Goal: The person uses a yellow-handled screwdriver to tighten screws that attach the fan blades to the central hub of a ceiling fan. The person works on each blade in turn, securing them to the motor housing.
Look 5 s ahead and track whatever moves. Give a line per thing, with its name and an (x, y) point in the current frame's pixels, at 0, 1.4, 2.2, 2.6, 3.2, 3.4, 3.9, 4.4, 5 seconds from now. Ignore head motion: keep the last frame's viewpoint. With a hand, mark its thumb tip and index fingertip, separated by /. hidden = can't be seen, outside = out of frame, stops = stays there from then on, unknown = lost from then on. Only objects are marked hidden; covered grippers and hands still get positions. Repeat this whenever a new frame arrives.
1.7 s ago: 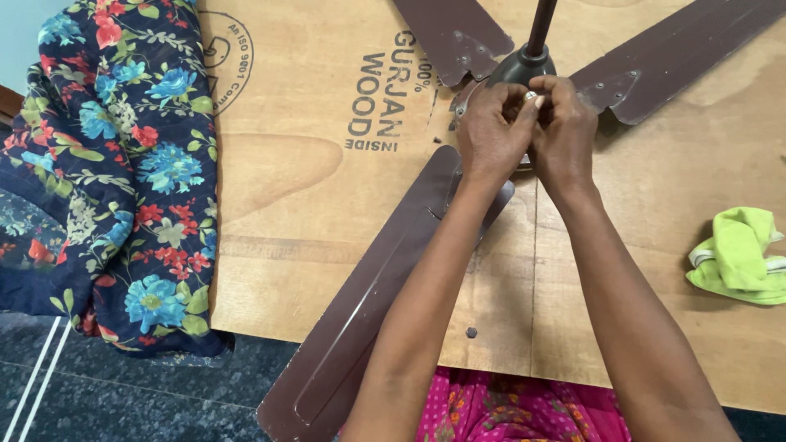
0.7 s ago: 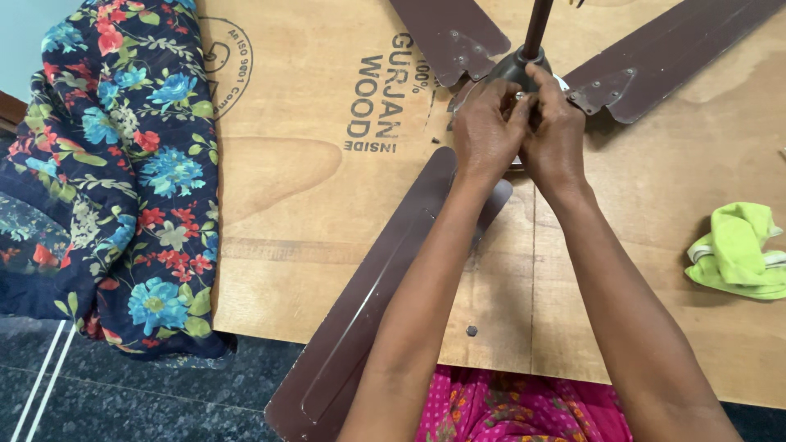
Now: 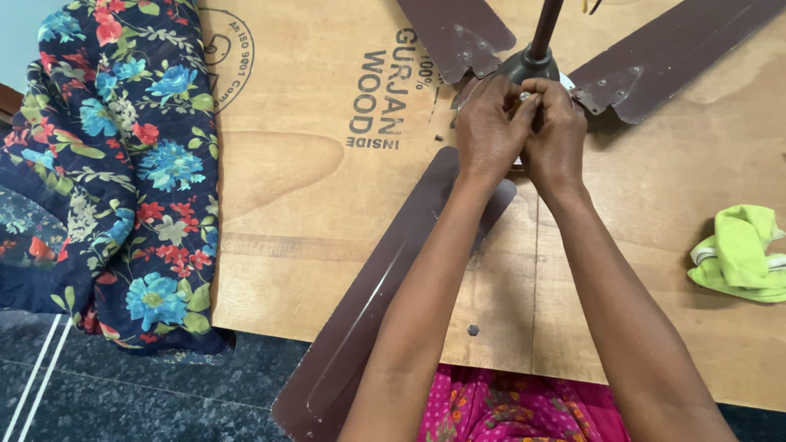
yellow-handled screwdriver: (521, 104) (529, 101) (530, 104) (523, 112) (518, 114) (515, 115) (521, 122) stops
left hand: (536, 99)/(518, 98) (533, 99)/(529, 84) (534, 104)/(528, 83) (508, 133)/(512, 97) (490, 163)/(500, 134) stops

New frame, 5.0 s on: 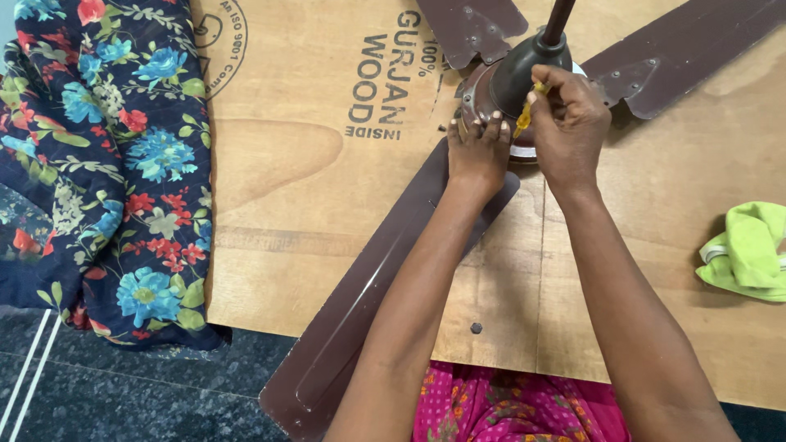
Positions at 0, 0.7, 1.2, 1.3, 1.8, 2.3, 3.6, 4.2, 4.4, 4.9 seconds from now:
yellow-handled screwdriver: (528, 110) (534, 112) (539, 108) (538, 107) (535, 110) (532, 114) (529, 112) (530, 111) (532, 110) (546, 106)
left hand: (495, 151)/(505, 123) (492, 155)/(503, 123) (497, 180)/(504, 120) stops
right hand: (532, 94)/(533, 76) (540, 96)/(545, 78) (546, 92)/(556, 77) (544, 91)/(554, 78) (539, 95)/(547, 84) (535, 90)/(551, 89) (527, 96)/(544, 88) (526, 96)/(543, 85) (533, 90)/(547, 87) (564, 87)/(571, 76)

